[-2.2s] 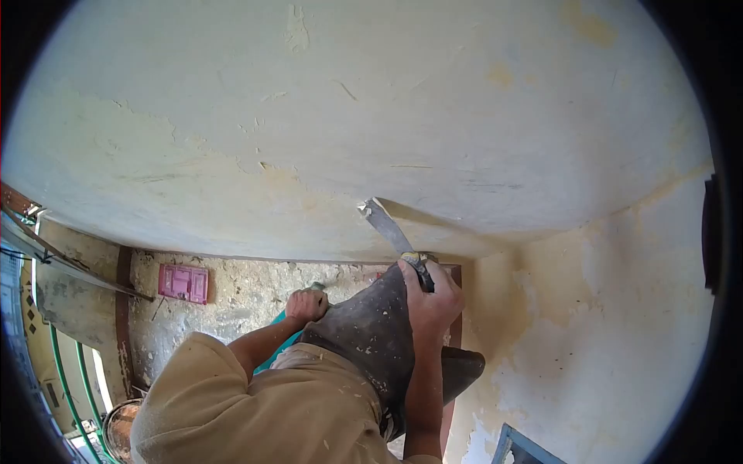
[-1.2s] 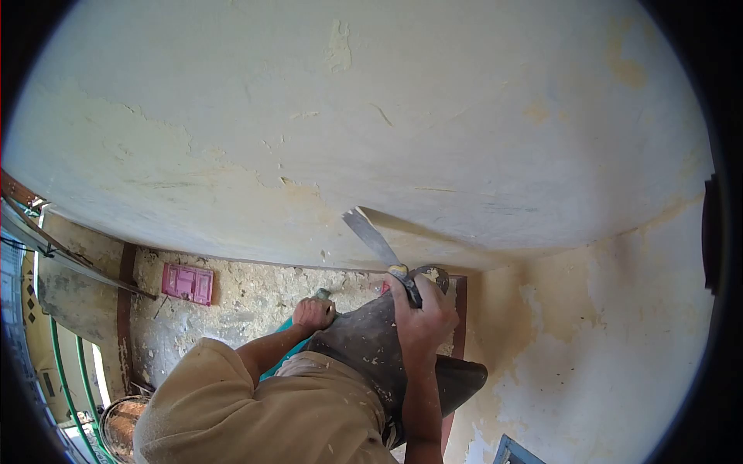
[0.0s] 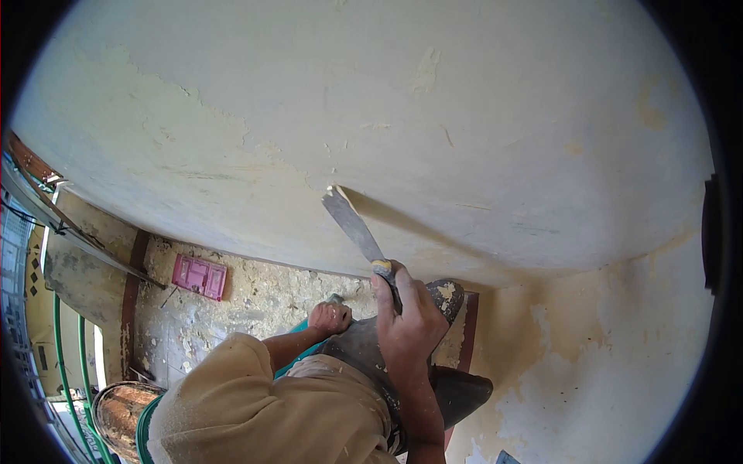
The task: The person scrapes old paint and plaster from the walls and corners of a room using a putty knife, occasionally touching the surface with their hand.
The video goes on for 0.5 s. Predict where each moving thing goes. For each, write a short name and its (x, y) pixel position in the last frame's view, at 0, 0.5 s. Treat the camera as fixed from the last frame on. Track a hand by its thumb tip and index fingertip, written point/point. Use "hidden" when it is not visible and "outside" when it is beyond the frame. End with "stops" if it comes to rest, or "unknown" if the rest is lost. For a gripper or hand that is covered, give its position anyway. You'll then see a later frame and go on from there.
putty knife with black handle: (373, 252) (391, 252)

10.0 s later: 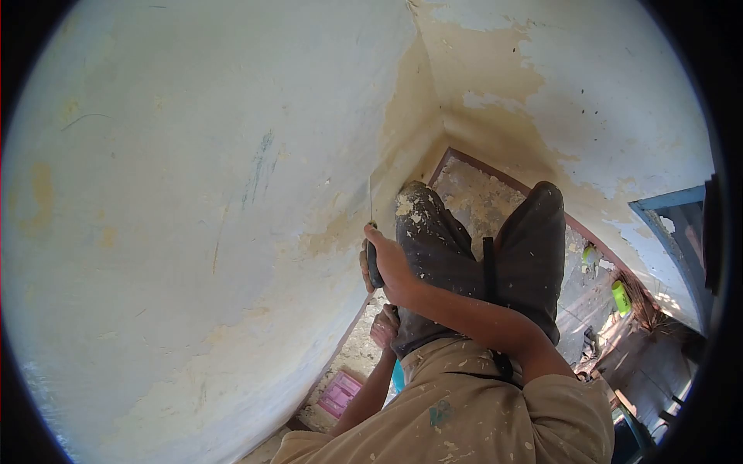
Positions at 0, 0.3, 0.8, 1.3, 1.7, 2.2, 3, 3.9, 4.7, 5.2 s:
putty knife with black handle: (371, 224) (411, 197) (398, 189) (378, 183) (372, 185) (368, 179) (372, 185) (334, 220) (447, 175) (339, 268)
right hand: (368, 227)/(363, 248) (412, 196)/(406, 215) (415, 195)/(421, 180) (397, 181)/(407, 167) (390, 177)/(400, 167) (389, 177)/(397, 164) (390, 185)/(398, 171) (355, 211)/(361, 195) (458, 198)/(461, 190) (367, 326)/(344, 291)

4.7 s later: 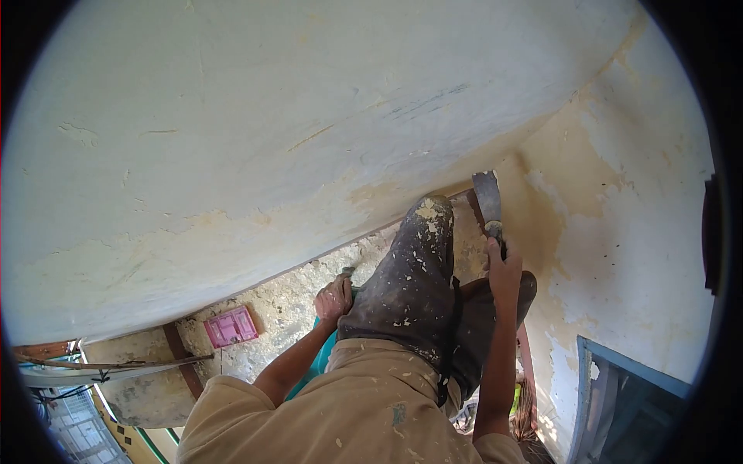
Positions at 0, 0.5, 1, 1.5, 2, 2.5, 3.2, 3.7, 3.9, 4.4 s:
putty knife with black handle: (492, 219) (403, 236) (419, 212) (389, 199) (383, 199) (420, 231) (392, 248) (399, 240) (413, 233) (432, 207)
left hand: (348, 281)/(346, 276) (348, 282)/(347, 280) (346, 284)/(345, 287) (347, 282)/(344, 289) (349, 284)/(346, 290) (353, 278)/(355, 277) (398, 227)/(410, 229) (397, 223)/(406, 225) (408, 220)/(415, 223) (427, 199)/(430, 201)
right hand: (489, 242)/(492, 237) (389, 305)/(396, 261) (563, 221)/(479, 213) (462, 246)/(405, 207) (425, 219)/(397, 196) (461, 233)/(439, 223) (389, 270)/(387, 269) (403, 265)/(418, 262) (420, 254)/(436, 250) (440, 219)/(453, 209)

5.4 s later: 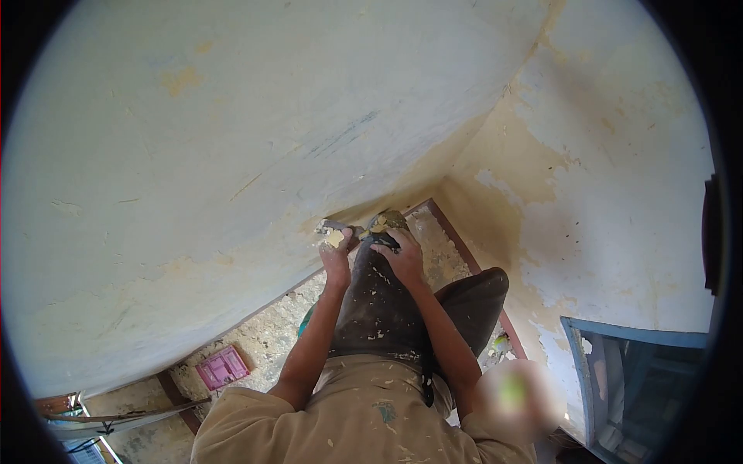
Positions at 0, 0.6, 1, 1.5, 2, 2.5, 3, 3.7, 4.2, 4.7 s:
putty knife with black handle: (361, 233) (340, 233) (384, 227) (353, 235) (303, 244) (442, 271) (532, 335) (559, 368) (510, 315) (548, 359)
left hand: (350, 228)/(352, 228) (325, 232)/(330, 225) (370, 218)/(370, 217) (339, 231)/(345, 228) (277, 248)/(283, 237) (416, 263)/(399, 241) (415, 259)/(409, 242) (419, 255)/(414, 237) (417, 251)/(412, 231) (650, 268)/(663, 239)
right hand: (377, 245)/(389, 229) (363, 245)/(374, 226) (394, 241)/(402, 230) (373, 247)/(382, 231) (330, 254)/(339, 232) (445, 292)/(454, 282) (525, 343)/(530, 344) (556, 375)/(561, 375) (509, 323)/(507, 326) (551, 359)/(544, 359)

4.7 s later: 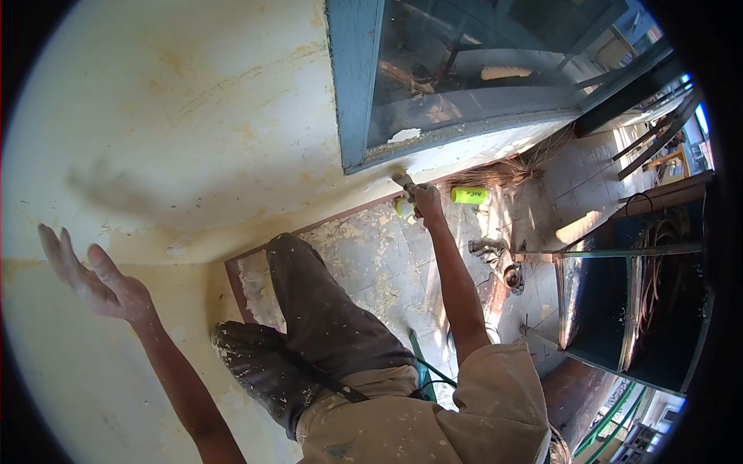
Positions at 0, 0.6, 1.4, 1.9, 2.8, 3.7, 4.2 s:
putty knife with black handle: (410, 188) (411, 192) (417, 197) (433, 191) (422, 180) (393, 187) (410, 176)
left hand: (89, 246)/(60, 222) (107, 94)/(65, 76) (100, 93)/(71, 72) (110, 94)/(71, 74) (121, 96)/(73, 77) (148, 76)/(78, 43) (123, 95)/(65, 72)
right hand: (411, 185)/(409, 193) (412, 201)/(410, 203) (421, 199)/(420, 202) (437, 203)/(435, 196) (430, 188)/(427, 185) (396, 197)/(384, 194) (412, 183)/(395, 186)

